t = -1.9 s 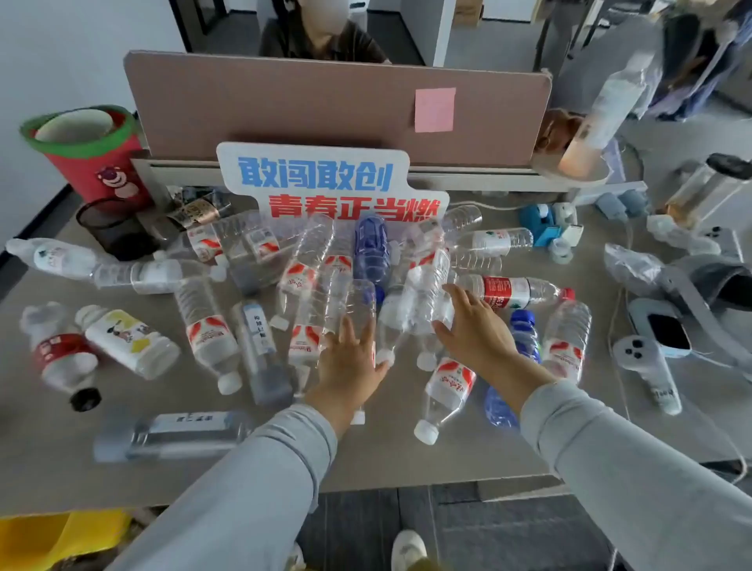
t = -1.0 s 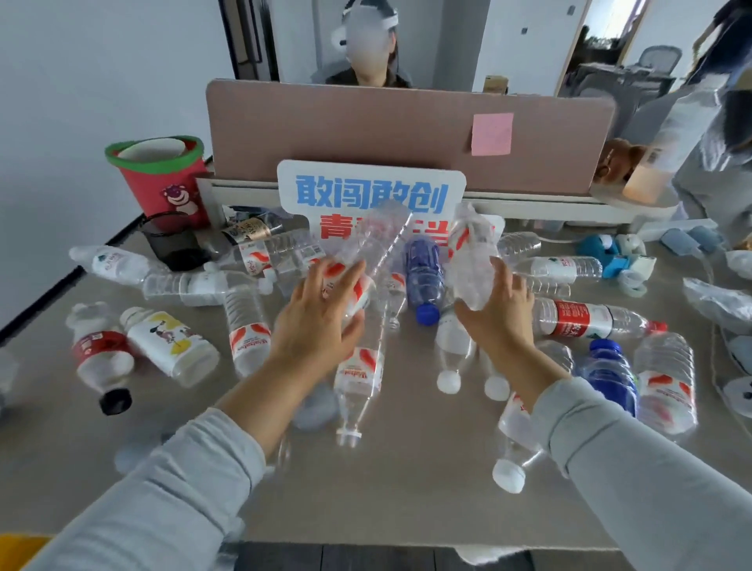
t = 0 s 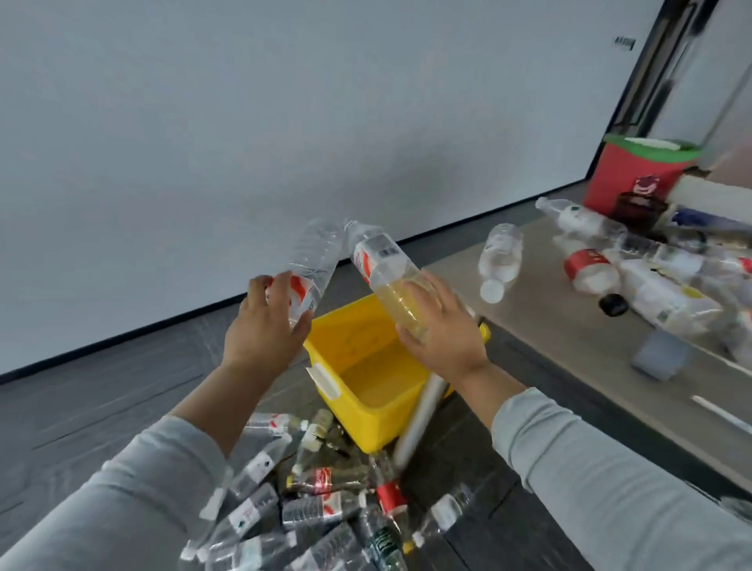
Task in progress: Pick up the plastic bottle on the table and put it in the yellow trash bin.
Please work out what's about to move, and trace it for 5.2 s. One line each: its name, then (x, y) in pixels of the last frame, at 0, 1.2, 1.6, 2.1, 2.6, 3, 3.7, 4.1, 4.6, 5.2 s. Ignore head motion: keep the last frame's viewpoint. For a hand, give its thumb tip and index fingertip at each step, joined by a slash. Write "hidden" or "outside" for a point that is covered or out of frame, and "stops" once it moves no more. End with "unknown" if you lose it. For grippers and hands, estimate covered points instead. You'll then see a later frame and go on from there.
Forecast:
clear bottle with red and white label: (305, 277) (351, 378) stops
clear bottle with red and white label: (390, 277) hidden hidden hidden hidden (431, 320) stops
small clear bottle with white label: (499, 260) (499, 260) (499, 260) (487, 265) (488, 249) (392, 214) (380, 241) (399, 372) stops
clear cylindrical bottle with grey cap: (705, 389) (705, 389) (705, 389) (710, 293) (594, 191) (467, 188) (400, 319) stops
left hand: (308, 308)/(287, 273) (444, 268)/(435, 248) (589, 325)/(580, 293) (578, 265)/(567, 241) (505, 273)/(493, 229) (413, 238)/(400, 194) (397, 248)/(380, 217) (407, 245)/(394, 225) (491, 226)/(480, 211) (637, 268)/(631, 262)
right hand: (397, 321)/(404, 279) (533, 290)/(535, 261) (704, 363)/(711, 324) (711, 320)/(745, 272) (588, 217)/(620, 178) (464, 209)/(483, 178) (432, 231)/(442, 219) (433, 225)/(446, 217) (528, 209)/(543, 187) (700, 251)/(717, 228)

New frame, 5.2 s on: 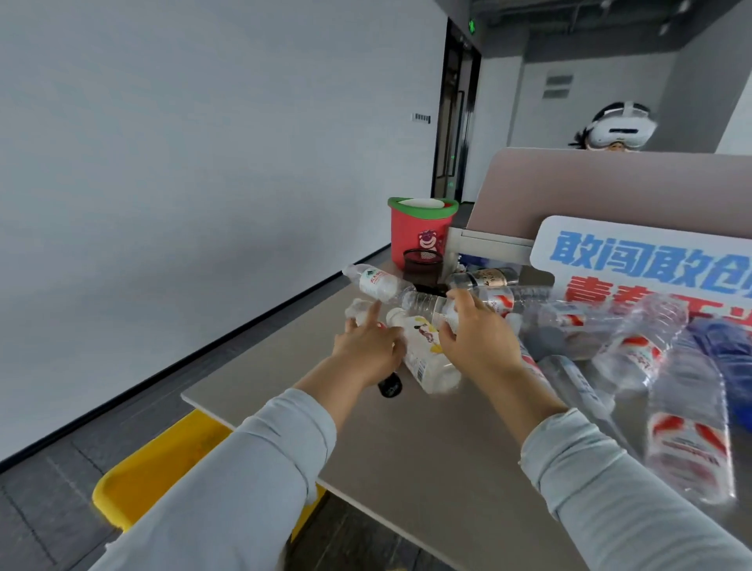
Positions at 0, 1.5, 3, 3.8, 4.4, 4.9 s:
cola bottle with red label and black cap: (374, 344) (96, 355) hidden hidden hidden hidden
white bottle with yellow cartoon label: (425, 351) (206, 328) (238, 496) stops
capless clear bottle with red and white label: (687, 430) (687, 430) (687, 430) (687, 430) (687, 430) outside
left hand: (405, 339)/(406, 329) (110, 376)/(76, 334) (181, 343)/(170, 325) (481, 347)/(470, 311) (603, 411)/(600, 383) (675, 518)/(629, 442)
right hand: (443, 315)/(452, 289) (186, 349)/(196, 320) (243, 332)/(250, 311) (579, 352)/(588, 320) (675, 442)/outside (751, 458)/outside

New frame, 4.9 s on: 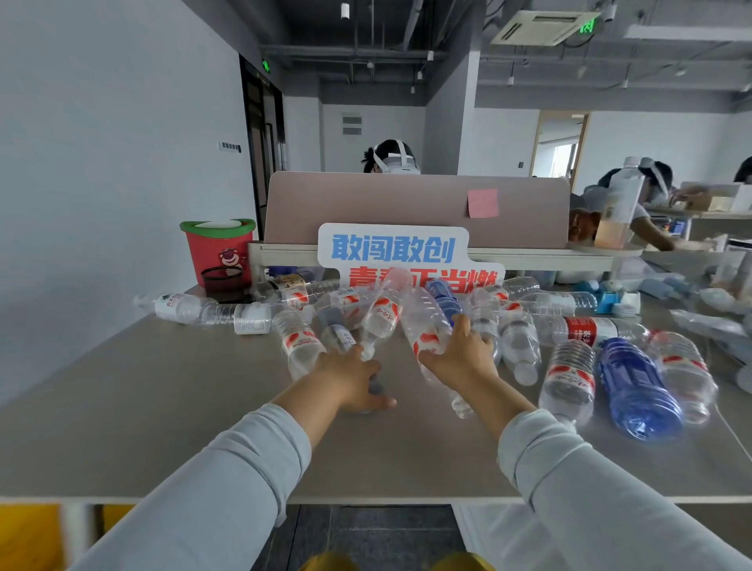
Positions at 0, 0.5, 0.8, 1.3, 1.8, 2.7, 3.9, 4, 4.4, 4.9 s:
clear cylindrical bottle with grey cap: (347, 347) (359, 346) (276, 304) outside outside outside hidden hidden hidden hidden
capless clear bottle with red and white label: (431, 341) (436, 344) (358, 312) (92, 335) outside outside hidden hidden hidden hidden
clear bottle with red label and white cap: (301, 345) (301, 345) (301, 345) (301, 345) (301, 345) (301, 345) (301, 345) (301, 345) (301, 349) (301, 308)
left hand: (394, 401)/(375, 368) (361, 388)/(366, 346) (286, 347)/(281, 307) outside outside outside (263, 336)/(258, 313) (294, 332)/(287, 310) (335, 346)/(306, 321) (319, 329)/(311, 291)
right hand: (422, 348)/(455, 322) (424, 345)/(453, 309) (355, 322)/(377, 282) (123, 356)/(133, 318) outside outside (322, 309)/(325, 292) (350, 308)/(354, 291) (392, 323)/(396, 305) (370, 325)/(400, 300)

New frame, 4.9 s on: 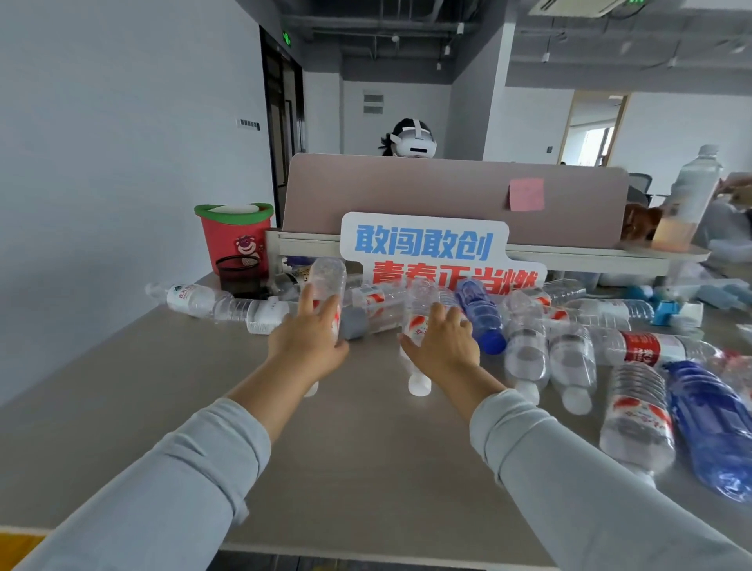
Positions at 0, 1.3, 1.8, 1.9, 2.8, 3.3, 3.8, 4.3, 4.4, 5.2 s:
clear bottle with red label and white cap: (322, 312) outside outside outside hidden hidden hidden hidden hidden hidden
clear bottle with red label and white cap: (419, 332) outside outside outside hidden hidden hidden hidden hidden hidden
clear bottle with red label and white cap: (638, 418) (638, 418) (638, 418) (638, 418) (638, 418) (638, 418) (638, 418) (638, 418) (648, 424) (635, 336)
left hand: (342, 338)/(334, 293) outside outside outside (34, 379)/(22, 358) (320, 339)/(312, 317) (504, 356)/(495, 330) (651, 398)/(635, 360) (688, 429)/(662, 380) (634, 379)/(642, 328)
right hand: (399, 334)/(434, 305) outside outside outside (138, 334)/(150, 316) (394, 326)/(400, 305) (592, 358)/(603, 335) (720, 391)/(738, 370) (742, 401)/outside (691, 438)/outside

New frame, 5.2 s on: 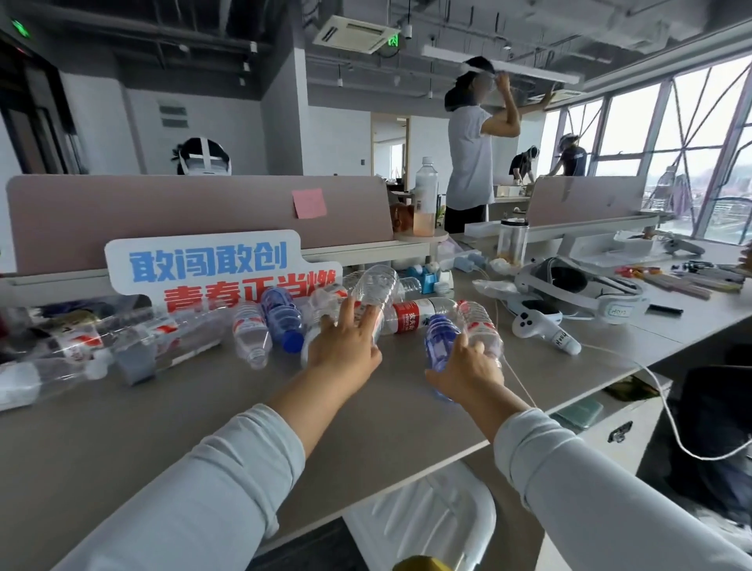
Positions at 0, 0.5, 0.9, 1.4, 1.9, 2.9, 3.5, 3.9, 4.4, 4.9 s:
clear bottle with red label and white cap: (368, 306) (235, 297) outside hidden hidden hidden hidden hidden hidden hidden
large blue plastic bottle: (445, 350) (341, 304) (27, 344) outside outside hidden hidden hidden hidden hidden
clear bottle with white label and cap: (315, 344) (315, 344) (315, 344) (315, 344) (315, 344) (315, 344) (315, 344) (315, 344) (315, 335) (277, 312)
clear bottle with white label and cap: (351, 342) (351, 342) (351, 342) (351, 342) (351, 342) (351, 342) (351, 342) (351, 342) (351, 342) (347, 324)
left hand: (375, 339)/(375, 299) (241, 323)/(236, 285) outside unknown
right hand: (425, 370)/(465, 331) (326, 319)/(351, 282) (8, 374)/(58, 328) outside outside outside (207, 350)/(214, 321) (346, 335)/(352, 310) (371, 336)/(377, 318) (352, 365)/(352, 322)

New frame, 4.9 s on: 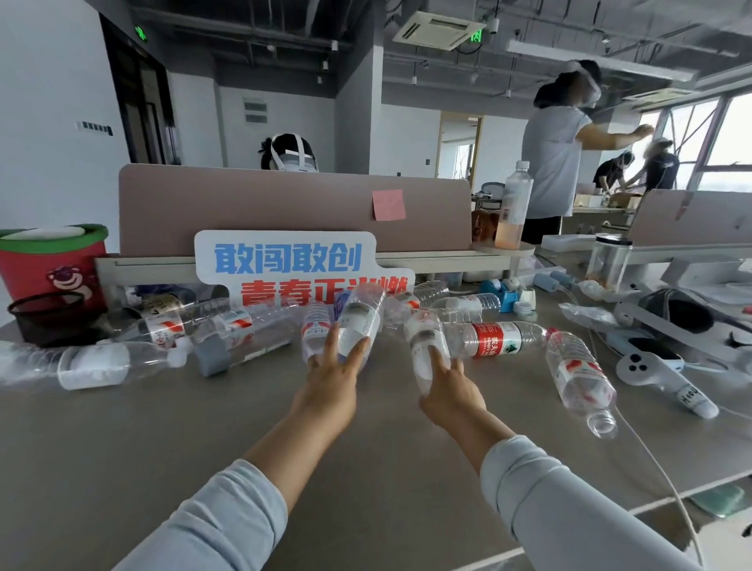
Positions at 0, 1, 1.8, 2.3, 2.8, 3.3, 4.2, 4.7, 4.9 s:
clear bottle with white label and cap: (356, 324) outside outside outside hidden hidden hidden hidden hidden
clear bottle with white label and cap: (427, 345) outside hidden hidden hidden hidden hidden hidden hidden
ribbed clear bottle with white label: (94, 365) (94, 365) (94, 365) (94, 365) (94, 365) (94, 365) (95, 361) (86, 345) (10, 345)
clear cylindrical bottle with grey cap: (243, 345) (243, 345) (243, 345) (243, 345) (243, 345) (243, 345) (245, 346) (229, 355) (152, 359)
left hand: (343, 377)/(363, 329) outside outside outside outside (122, 385)/(118, 333) (99, 390)/(85, 339) (102, 374)/(62, 328) (30, 368)/outside
right hand: (430, 392)/(432, 342) outside outside outside outside (208, 357)/(216, 331) (245, 355)/(230, 311) (202, 378)/(203, 334) (123, 377)/(131, 328)

